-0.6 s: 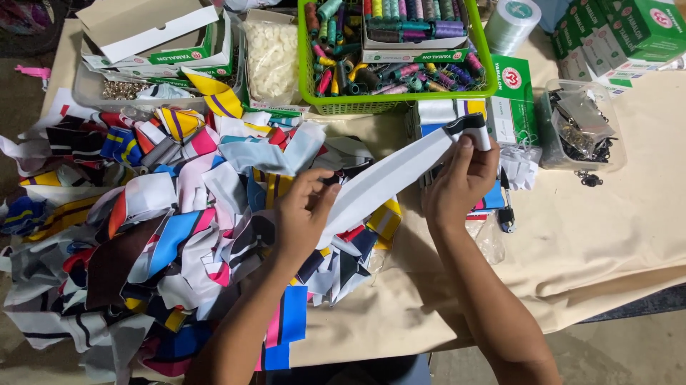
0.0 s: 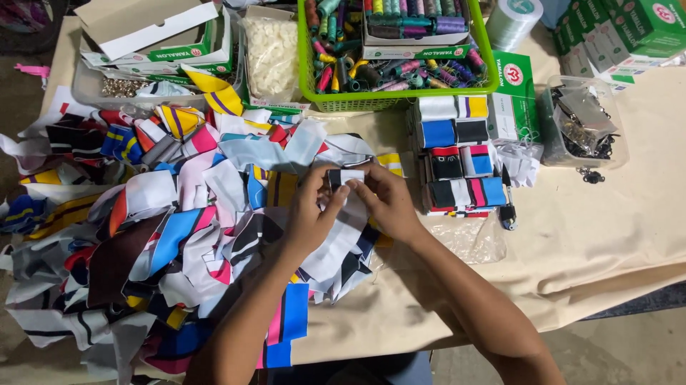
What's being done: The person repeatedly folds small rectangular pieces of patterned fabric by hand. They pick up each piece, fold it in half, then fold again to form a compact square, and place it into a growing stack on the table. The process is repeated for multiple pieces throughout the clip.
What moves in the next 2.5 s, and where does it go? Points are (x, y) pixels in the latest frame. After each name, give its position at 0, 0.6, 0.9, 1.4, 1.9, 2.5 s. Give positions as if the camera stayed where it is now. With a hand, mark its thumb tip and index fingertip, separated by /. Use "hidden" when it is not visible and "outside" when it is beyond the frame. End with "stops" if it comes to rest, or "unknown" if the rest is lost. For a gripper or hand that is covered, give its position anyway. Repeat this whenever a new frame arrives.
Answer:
left hand: (343, 188)/(339, 168) (339, 191)/(344, 173) (335, 188)/(343, 173) (340, 187)/(341, 168) (342, 186)/(340, 175) (340, 186)/(338, 186)
right hand: (351, 183)/(348, 175) (349, 181)/(343, 154) (345, 185)/(334, 160) (347, 181)/(341, 181) (348, 177)/(341, 171) (349, 182)/(338, 171)

